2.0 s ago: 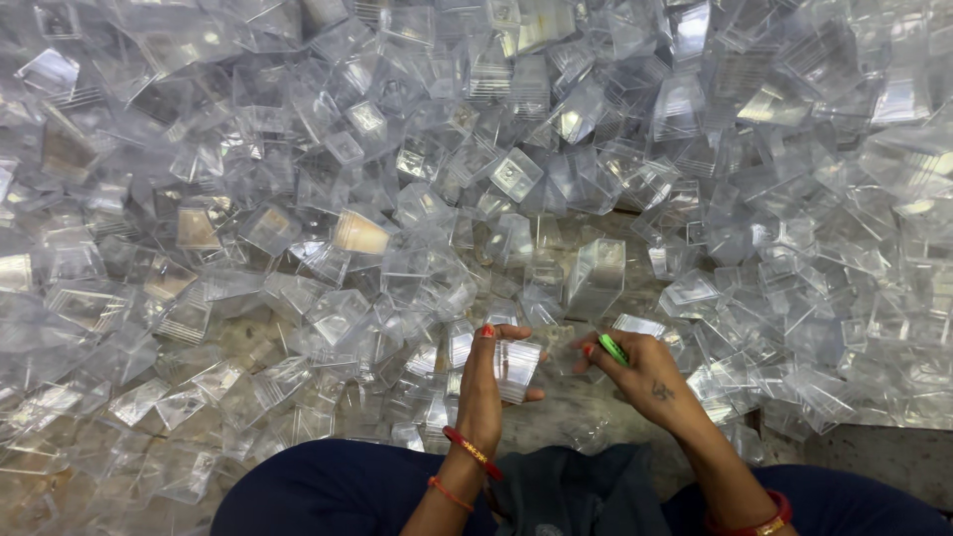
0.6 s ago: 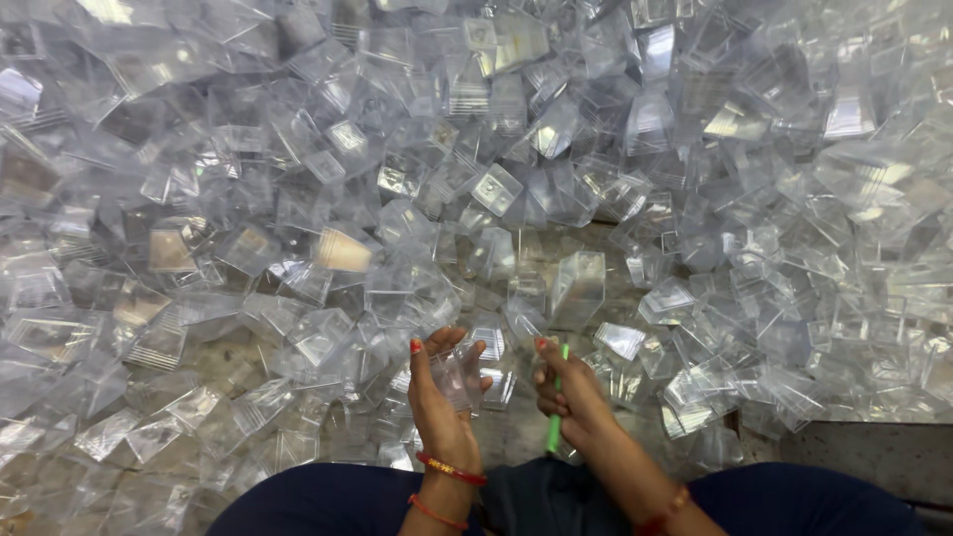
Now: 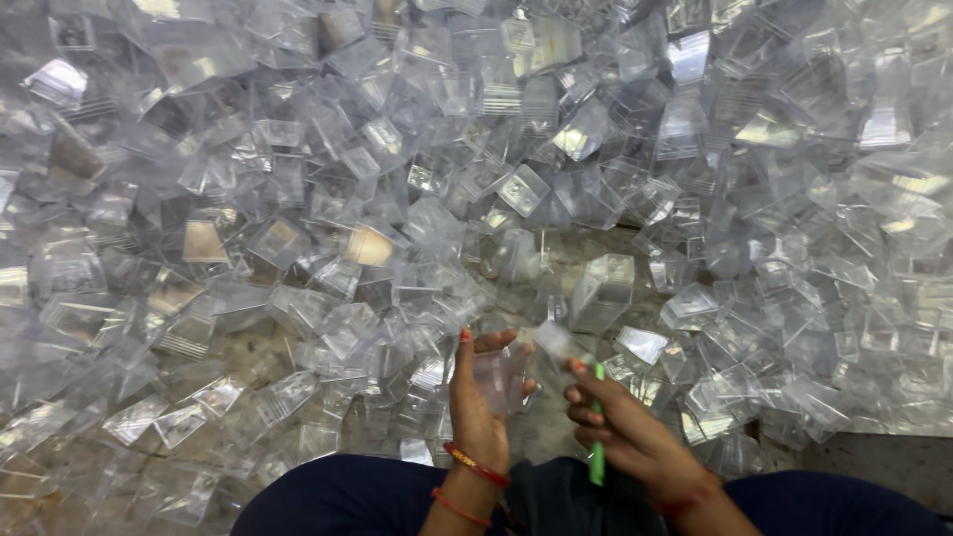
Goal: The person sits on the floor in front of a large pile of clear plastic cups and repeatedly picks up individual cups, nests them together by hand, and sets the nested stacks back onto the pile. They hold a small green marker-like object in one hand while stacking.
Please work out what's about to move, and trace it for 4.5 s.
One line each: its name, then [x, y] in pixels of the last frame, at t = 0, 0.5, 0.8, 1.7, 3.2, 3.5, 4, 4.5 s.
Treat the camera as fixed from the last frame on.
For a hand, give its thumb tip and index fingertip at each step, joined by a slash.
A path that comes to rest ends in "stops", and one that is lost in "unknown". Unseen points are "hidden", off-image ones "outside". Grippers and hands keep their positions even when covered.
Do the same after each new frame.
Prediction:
green marker-like tool: [599, 423] [653, 450] [661, 433] [626, 422] [632, 418] [632, 418] [611, 396] [600, 385]
stack of nested clear cups: [500, 375] [577, 428] [586, 431] [594, 413] [598, 412] [599, 412] [575, 407] [550, 420]
clear plastic cup: [554, 345] [686, 398] [694, 399] [611, 391] hidden hidden hidden hidden
left hand: [463, 337]/[497, 340] [584, 394]/[584, 405] [596, 401]/[596, 410] [603, 408]/[571, 343] [612, 413]/[575, 348] [612, 413]/[576, 348] [556, 376]/[559, 345] [522, 361]/[557, 368]
right hand: [584, 367]/[570, 371] [711, 366]/[663, 396] [712, 372]/[653, 375] [623, 403]/[600, 356] [642, 387]/[600, 361] [646, 382]/[599, 361] [600, 408]/[577, 361] [610, 383]/[579, 363]

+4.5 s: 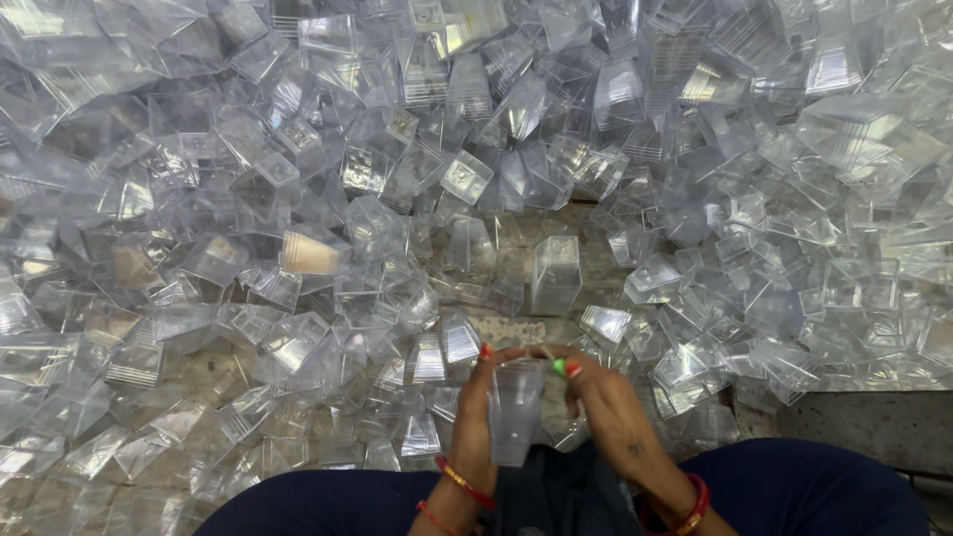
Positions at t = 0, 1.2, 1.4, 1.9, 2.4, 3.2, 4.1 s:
green marker-like tool: [561, 368] [571, 411] [576, 412] [560, 396] [560, 395] [559, 409] [554, 412]
stack of nested clear cups: [515, 408] [513, 416] [512, 413] [513, 399] [518, 399] [501, 392] [497, 390]
left hand: [482, 351]/[522, 354] [503, 356]/[532, 368] [500, 352]/[527, 368] [468, 365]/[498, 361] [479, 373]/[499, 361] [481, 366]/[488, 355] [482, 363]/[488, 353]
right hand: [569, 365]/[541, 347] [539, 419]/[577, 432] [540, 409]/[580, 433] [520, 429]/[545, 381] [516, 425]/[549, 390] [524, 410]/[549, 423] [519, 415]/[542, 411]

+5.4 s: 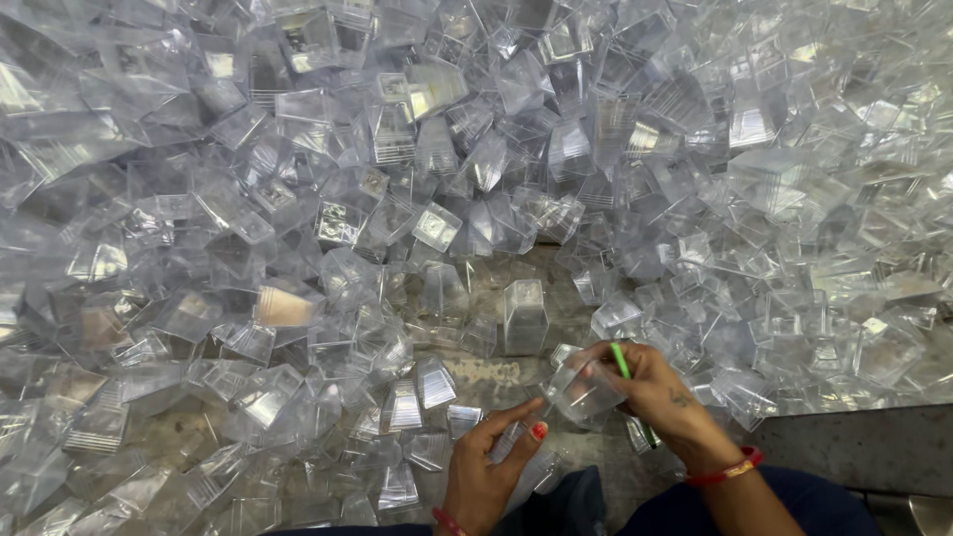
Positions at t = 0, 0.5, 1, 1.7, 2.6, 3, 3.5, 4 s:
green marker-like tool: [628, 377] [568, 374] [615, 303] [582, 401] [596, 381] [478, 372] [603, 394] [610, 378]
stack of nested clear cups: [521, 459] [516, 452] [515, 457] [528, 459] [474, 429] [426, 423] [516, 431] [513, 433]
clear plastic cup: [582, 389] [532, 410] hidden hidden hidden hidden hidden hidden
clear plastic cup: [615, 319] [615, 319] [608, 314] [544, 424] hidden hidden hidden hidden
clear plastic cup: hidden hidden hidden hidden hidden [476, 345] [531, 381] hidden
left hand: [539, 434]/[535, 404] [509, 421]/[519, 400] [508, 413]/[523, 409] [530, 430]/[527, 419] [426, 392]/[458, 373] [366, 417]/[387, 388] [507, 398]/[508, 367] [487, 384]/[504, 362]
right hand: [587, 367]/[577, 370] [547, 385]/[550, 371] [601, 321]/[616, 290] [556, 407]/[541, 404] [565, 379]/[560, 367] [475, 379]/[479, 334] [569, 397]/[566, 389] [575, 378]/[559, 372]

